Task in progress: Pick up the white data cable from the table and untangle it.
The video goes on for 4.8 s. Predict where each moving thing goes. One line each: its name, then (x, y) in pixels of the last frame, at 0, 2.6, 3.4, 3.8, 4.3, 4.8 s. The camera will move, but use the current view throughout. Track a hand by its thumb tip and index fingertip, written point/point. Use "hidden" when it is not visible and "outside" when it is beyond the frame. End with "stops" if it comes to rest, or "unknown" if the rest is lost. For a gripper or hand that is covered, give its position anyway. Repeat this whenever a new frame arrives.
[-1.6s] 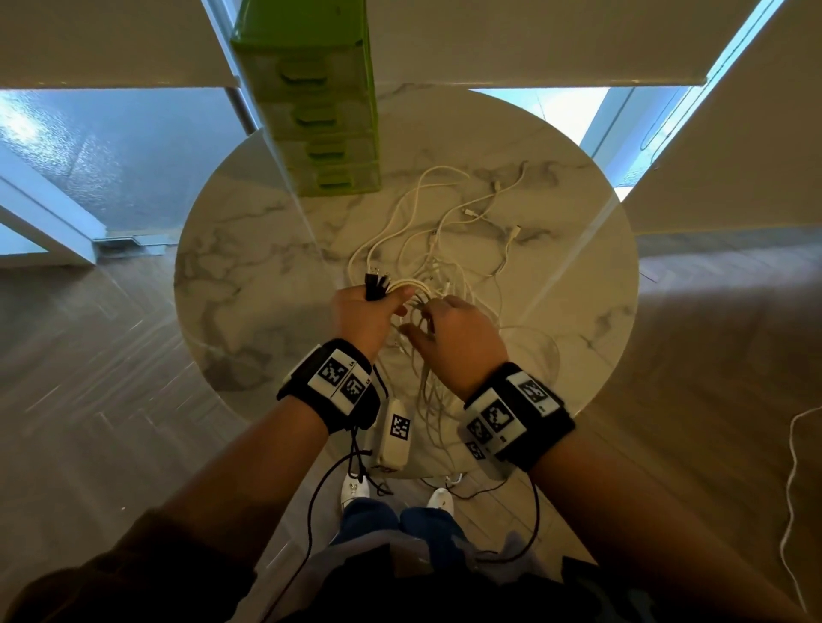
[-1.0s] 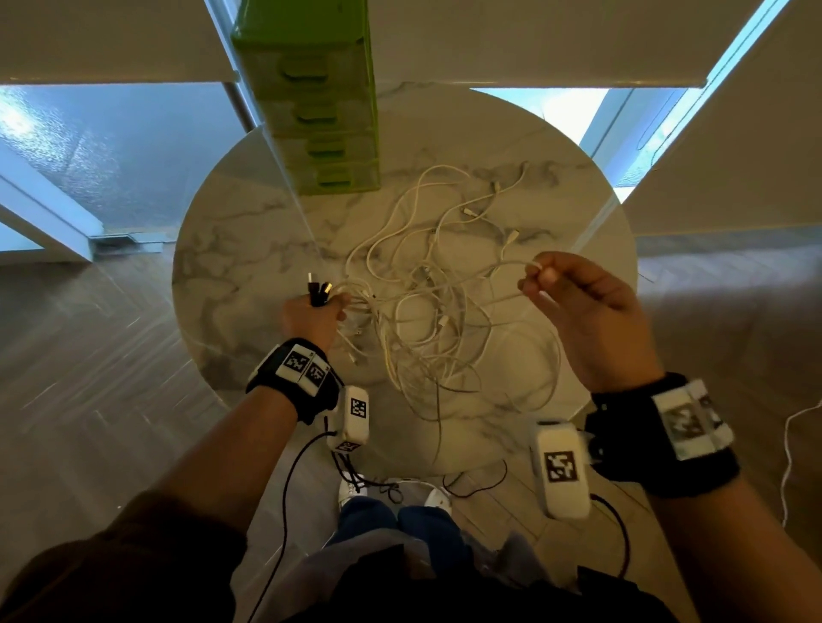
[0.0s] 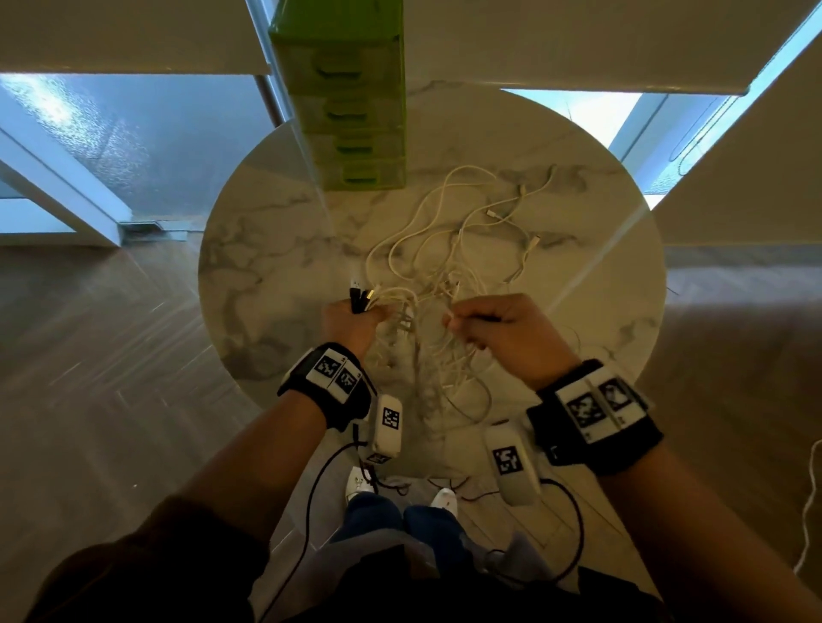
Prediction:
bundle of black and white USB cables: (358, 303) (327, 323) (304, 403) (343, 404) (320, 373) (261, 441)
tangle of white data cables: (439, 280) (432, 298) (414, 314) (413, 311) (402, 313) (387, 349)
left hand: (393, 305)/(383, 316) (380, 317)/(349, 318) (346, 396)/(323, 409) (378, 376)/(374, 404) (355, 355)/(352, 375) (303, 403)/(283, 451)
right hand: (451, 321)/(437, 312) (676, 201)/(687, 199) (523, 462)/(498, 460) (476, 390)/(472, 365) (574, 507)/(565, 513) (565, 470)/(553, 476)

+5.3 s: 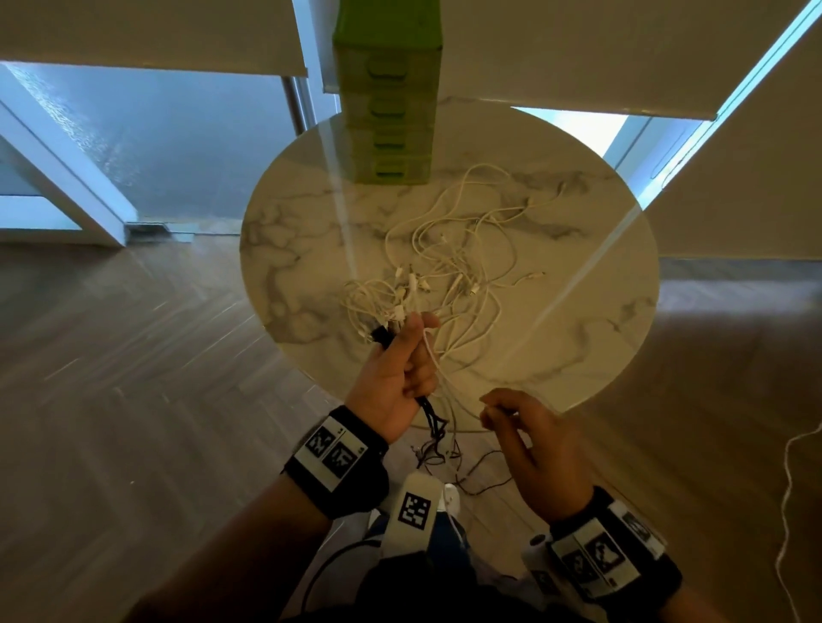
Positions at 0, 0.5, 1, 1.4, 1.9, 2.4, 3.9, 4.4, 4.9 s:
bundle of black and white USB cables: (387, 340) (333, 384) (298, 377) (209, 397) (274, 379) (339, 369) (250, 407) (245, 423) (293, 482)
tangle of white data cables: (437, 276) (428, 284) (428, 284) (437, 271) (433, 284) (485, 309) (479, 302) (462, 284) (472, 266)
left hand: (414, 315)/(434, 328) (361, 367)/(364, 399) (334, 362)/(328, 402) (242, 374)/(241, 417) (296, 349)/(318, 384) (356, 329)/(391, 352) (282, 381)/(315, 377) (299, 408)/(318, 410) (324, 482)/(316, 513)
right hand: (492, 413)/(481, 397) (455, 393)/(473, 357) (363, 424)/(344, 390) (477, 333)/(432, 308) (509, 294)/(476, 264) (440, 375)/(421, 389) (581, 274)/(549, 255) (460, 362)/(444, 346) (504, 318)/(465, 298)

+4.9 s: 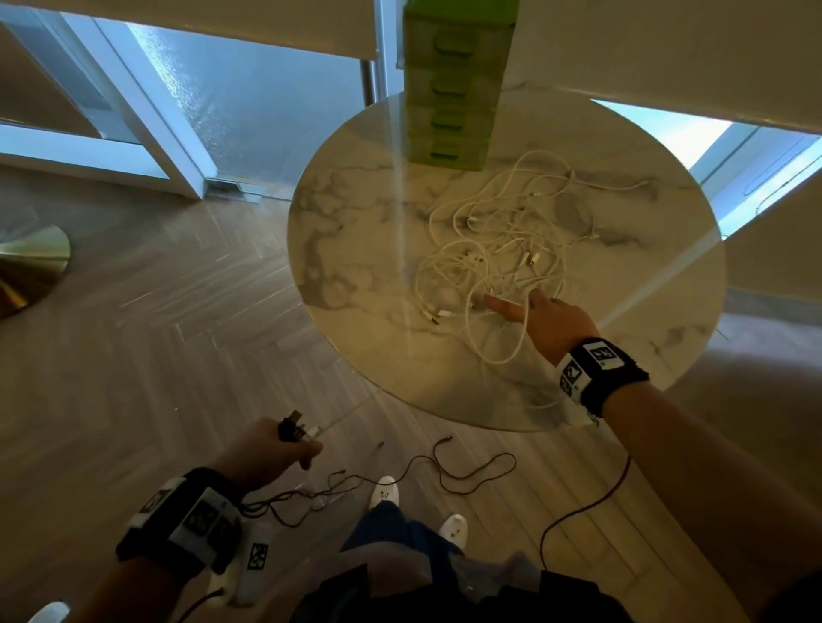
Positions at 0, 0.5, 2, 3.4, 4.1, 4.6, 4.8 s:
bundle of black and white USB cables: (293, 432) (310, 405) (477, 355) (413, 335) (414, 292) (403, 333) (327, 342)
tangle of white data cables: (498, 254) (501, 258) (517, 263) (497, 279) (489, 241) (505, 248) (513, 244)
left hand: (321, 439)/(308, 465) (363, 387)/(359, 421) (493, 294)/(515, 306) (452, 342)/(439, 358) (453, 293)/(458, 289) (434, 330)/(434, 336) (360, 340)/(351, 345)
right hand: (530, 316)/(494, 290) (553, 296)/(541, 294) (564, 523)/(537, 509) (541, 296)/(536, 301) (522, 262)/(516, 251) (628, 197)/(613, 198) (720, 183)/(700, 182)

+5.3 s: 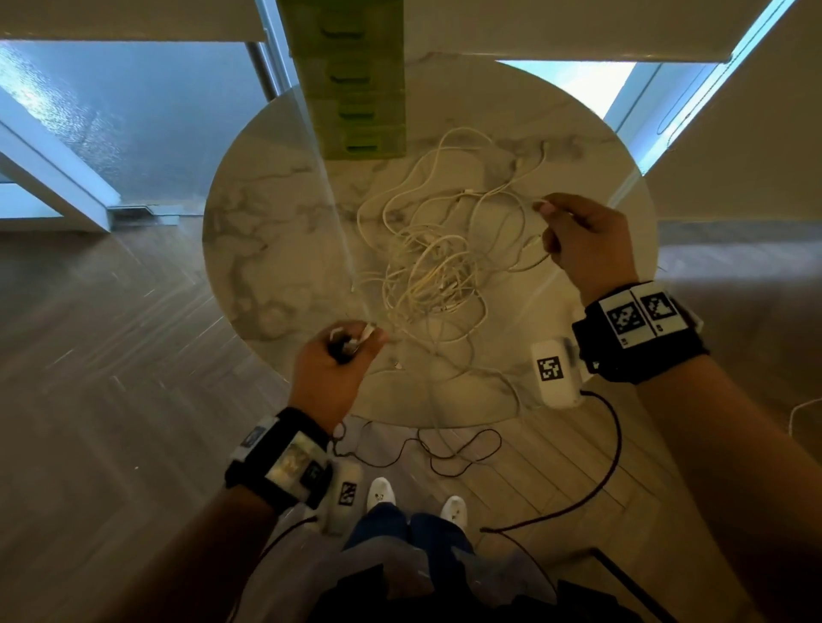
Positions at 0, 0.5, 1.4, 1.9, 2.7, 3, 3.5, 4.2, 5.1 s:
bundle of black and white USB cables: (344, 346) (424, 316) (396, 428) (395, 302) (401, 367) (451, 460) (368, 361) (404, 342) (373, 295)
tangle of white data cables: (434, 259) (433, 255) (415, 276) (436, 284) (425, 288) (424, 297) (428, 290) (425, 286) (448, 269)
left hand: (382, 334)/(380, 339) (453, 325)/(434, 333) (438, 427)/(419, 469) (426, 302)/(420, 296) (431, 353)/(459, 373) (486, 468)/(495, 484) (403, 353)/(424, 363) (428, 340)/(439, 340) (391, 285)/(392, 288)
right hand: (544, 206)/(533, 204) (543, 175)/(527, 175) (421, 332)/(421, 339) (514, 269)/(494, 263) (507, 494)/(495, 494) (531, 359)/(494, 371) (488, 379)/(462, 374) (491, 389)/(485, 379) (524, 247)/(501, 256)

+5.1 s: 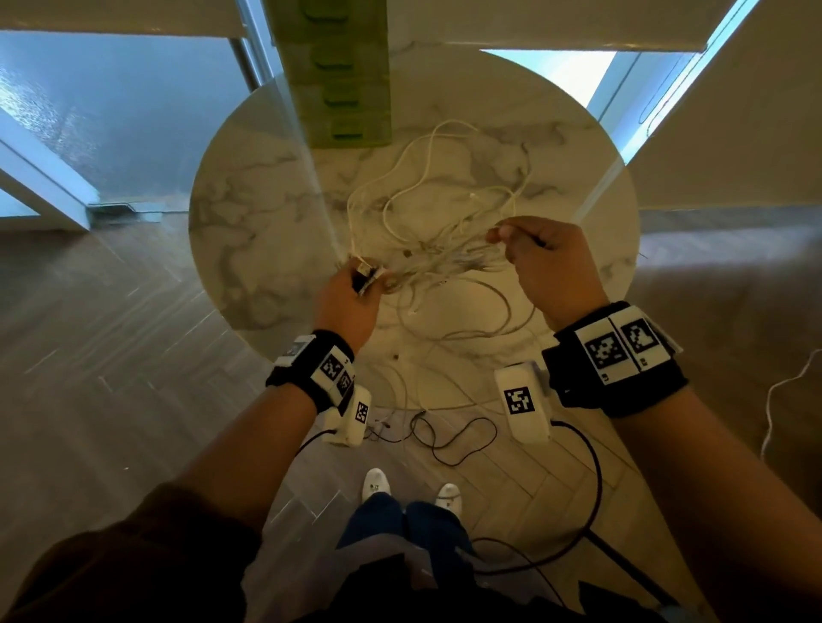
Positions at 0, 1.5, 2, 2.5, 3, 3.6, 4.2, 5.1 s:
bundle of black and white USB cables: (363, 279) (407, 392) (394, 348) (311, 292) (355, 303) (284, 372) (178, 513) (213, 506)
tangle of white data cables: (437, 254) (403, 286) (405, 280) (374, 251) (358, 261) stops
thin white data cable: hidden (528, 279) (528, 279) (528, 279) (528, 279) (528, 279) (492, 436) (502, 281)
left hand: (381, 269)/(382, 272) (433, 389)/(447, 403) (420, 365)/(440, 350) (348, 283)/(357, 283) (389, 287)/(388, 312) (345, 335)/(322, 408) (262, 495)/(222, 523) (280, 476)/(236, 531)
right hand: (510, 225)/(488, 234) (480, 349)/(457, 362) (471, 349)/(447, 350) (648, 385)/(599, 375) (510, 443)/(487, 445) (509, 495)/(486, 505) (446, 446)/(452, 435) (530, 213)/(508, 235)

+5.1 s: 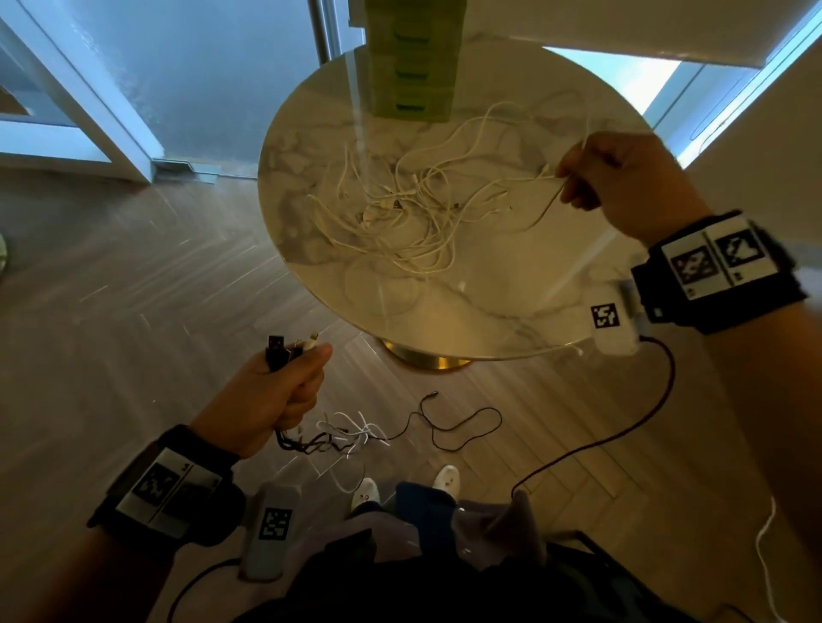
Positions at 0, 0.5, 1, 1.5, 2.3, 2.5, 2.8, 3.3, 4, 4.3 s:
bundle of black and white USB cables: (281, 356) (381, 335) (455, 297) (444, 272) (415, 212) (377, 268) (363, 305) (414, 255) (413, 222) (435, 218)
thin white data cable: (550, 206) (567, 118) (540, 29) (504, 216) (508, 224) stops
white data cable: hidden hidden hidden (498, 180) (498, 180) (498, 180) (498, 180) (498, 180) (495, 178) (534, 151)
left hand: (337, 343)/(295, 383) (423, 330)/(393, 361) (502, 292)/(462, 324) (492, 263)/(457, 290) (464, 218)/(442, 226) (437, 304)/(423, 316) (391, 304)/(374, 356) (448, 264)/(425, 296) (443, 227)/(427, 254) (462, 217)/(457, 247)
right hand: (581, 158)/(558, 177) (611, 32)/(584, 65) outside (509, 229)/(505, 243) (410, 326)/(389, 306) (391, 348)/(381, 367) (390, 411)/(387, 425) (476, 311)/(474, 313) (513, 211)/(510, 210) (564, 157)/(573, 150)

